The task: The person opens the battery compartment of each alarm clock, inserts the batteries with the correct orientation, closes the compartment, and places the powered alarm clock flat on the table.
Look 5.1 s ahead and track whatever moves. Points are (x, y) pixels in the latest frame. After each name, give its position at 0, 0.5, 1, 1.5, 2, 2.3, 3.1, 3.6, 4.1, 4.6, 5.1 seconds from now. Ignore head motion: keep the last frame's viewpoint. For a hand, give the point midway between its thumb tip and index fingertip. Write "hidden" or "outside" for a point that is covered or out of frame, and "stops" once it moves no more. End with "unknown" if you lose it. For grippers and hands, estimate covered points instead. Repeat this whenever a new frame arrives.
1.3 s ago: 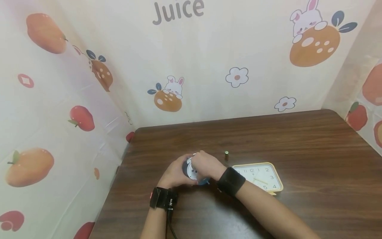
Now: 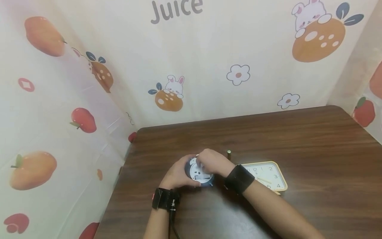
white battery cover: (202, 177) hidden hidden hidden hidden (203, 176) (206, 175) (206, 183) (208, 192) (209, 202) (210, 207)
right hand: (201, 169) (202, 176) (202, 177) (200, 179) (201, 174) (201, 171) (204, 176) (204, 184) (206, 196) (209, 206) (213, 209)

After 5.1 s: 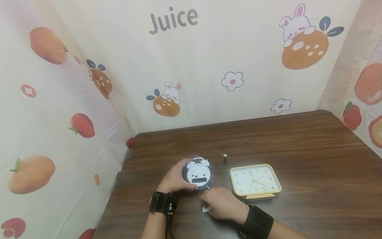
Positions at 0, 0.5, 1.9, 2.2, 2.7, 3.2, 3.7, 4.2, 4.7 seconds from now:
right hand: (210, 211) (209, 212) (216, 172) (224, 166) (229, 158) (227, 157) (225, 159) (226, 160) (223, 153)

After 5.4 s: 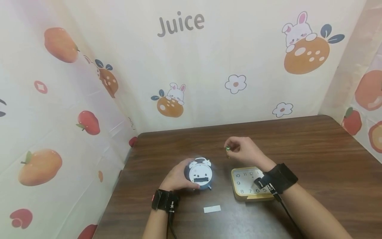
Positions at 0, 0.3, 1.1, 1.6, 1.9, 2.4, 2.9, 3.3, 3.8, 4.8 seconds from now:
green and gold battery: (227, 152) (224, 156) (204, 174) (205, 173) (204, 174) (202, 175) (199, 174) (198, 176) (198, 178) hidden
right hand: (227, 152) (223, 156) (203, 174) (201, 176) (201, 176) (198, 177) (196, 177) (196, 179) (195, 179) (194, 168)

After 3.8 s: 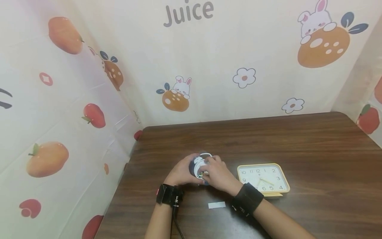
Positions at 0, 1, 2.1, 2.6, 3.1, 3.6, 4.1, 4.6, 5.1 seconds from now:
right hand: (201, 176) (199, 164) (198, 164) (204, 163) (208, 165) (207, 167) (204, 166) (199, 166) (199, 165)

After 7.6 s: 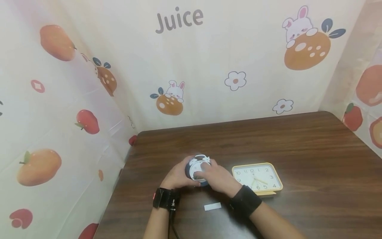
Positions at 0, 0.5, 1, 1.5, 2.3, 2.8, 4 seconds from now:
right hand: (200, 179) (198, 180) (199, 181) (199, 181) (201, 181) (202, 180) (214, 209)

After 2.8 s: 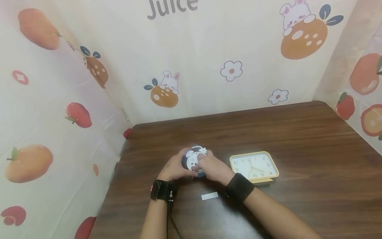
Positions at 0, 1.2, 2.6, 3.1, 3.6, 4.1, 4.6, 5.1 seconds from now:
white battery cover: (209, 196) (207, 199) (200, 179) (201, 176) (199, 177) (199, 168) (195, 170) (195, 172)
right hand: (198, 173) (211, 200) (199, 180) (200, 175) (200, 173) (203, 170) (201, 171) (199, 171)

